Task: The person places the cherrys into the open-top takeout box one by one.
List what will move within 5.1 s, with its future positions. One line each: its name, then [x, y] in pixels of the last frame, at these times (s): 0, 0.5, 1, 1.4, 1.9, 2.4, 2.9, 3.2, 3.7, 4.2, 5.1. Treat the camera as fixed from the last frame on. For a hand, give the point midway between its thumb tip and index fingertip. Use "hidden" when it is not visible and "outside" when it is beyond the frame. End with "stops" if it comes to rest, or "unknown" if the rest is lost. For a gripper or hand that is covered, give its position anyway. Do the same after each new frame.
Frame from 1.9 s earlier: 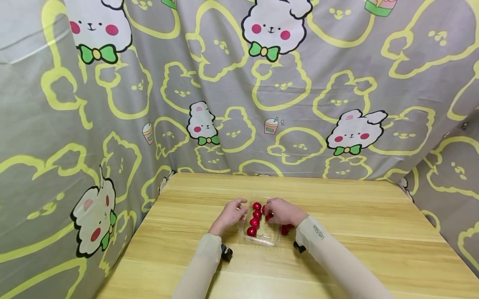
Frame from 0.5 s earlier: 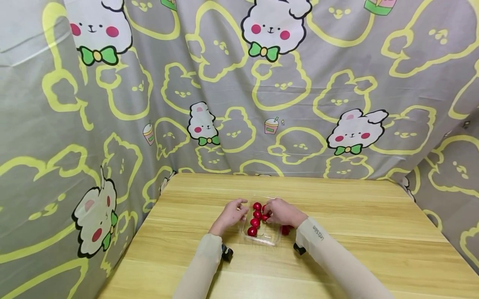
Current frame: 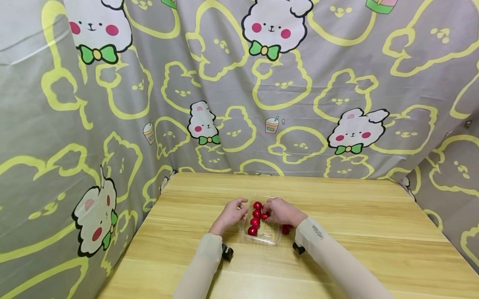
red cherry: hidden hidden hidden hidden hidden [293, 222] [293, 222] [293, 222] [293, 222] [293, 217] [292, 204]
right hand: [266, 220] [266, 219] [267, 218] [267, 219] [267, 219] [272, 210] [290, 211] [294, 217] [293, 225] [293, 221] [289, 209]

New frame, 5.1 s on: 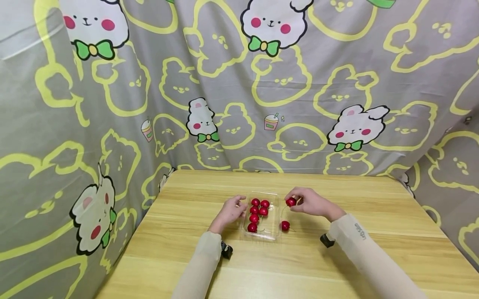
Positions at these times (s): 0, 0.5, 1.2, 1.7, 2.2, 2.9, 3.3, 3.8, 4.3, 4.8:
red cherry: [291, 202] [271, 206] [265, 217] stops
right hand: [288, 206] [269, 209] [263, 220] [265, 221] [265, 222] [266, 222] [269, 207] [290, 216] [284, 229] [288, 224]

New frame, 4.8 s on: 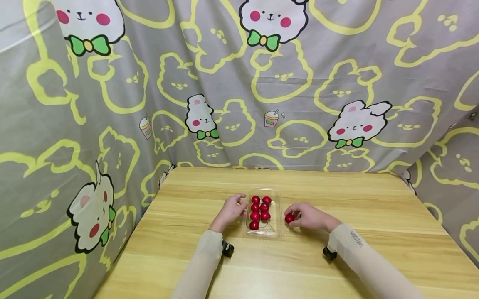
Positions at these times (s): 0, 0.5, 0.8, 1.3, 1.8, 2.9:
red cherry: [289, 218] [292, 208] [291, 207] [280, 206] [270, 212] [266, 224]
right hand: [288, 222] [291, 211] [291, 209] [280, 209] [271, 215] [266, 227]

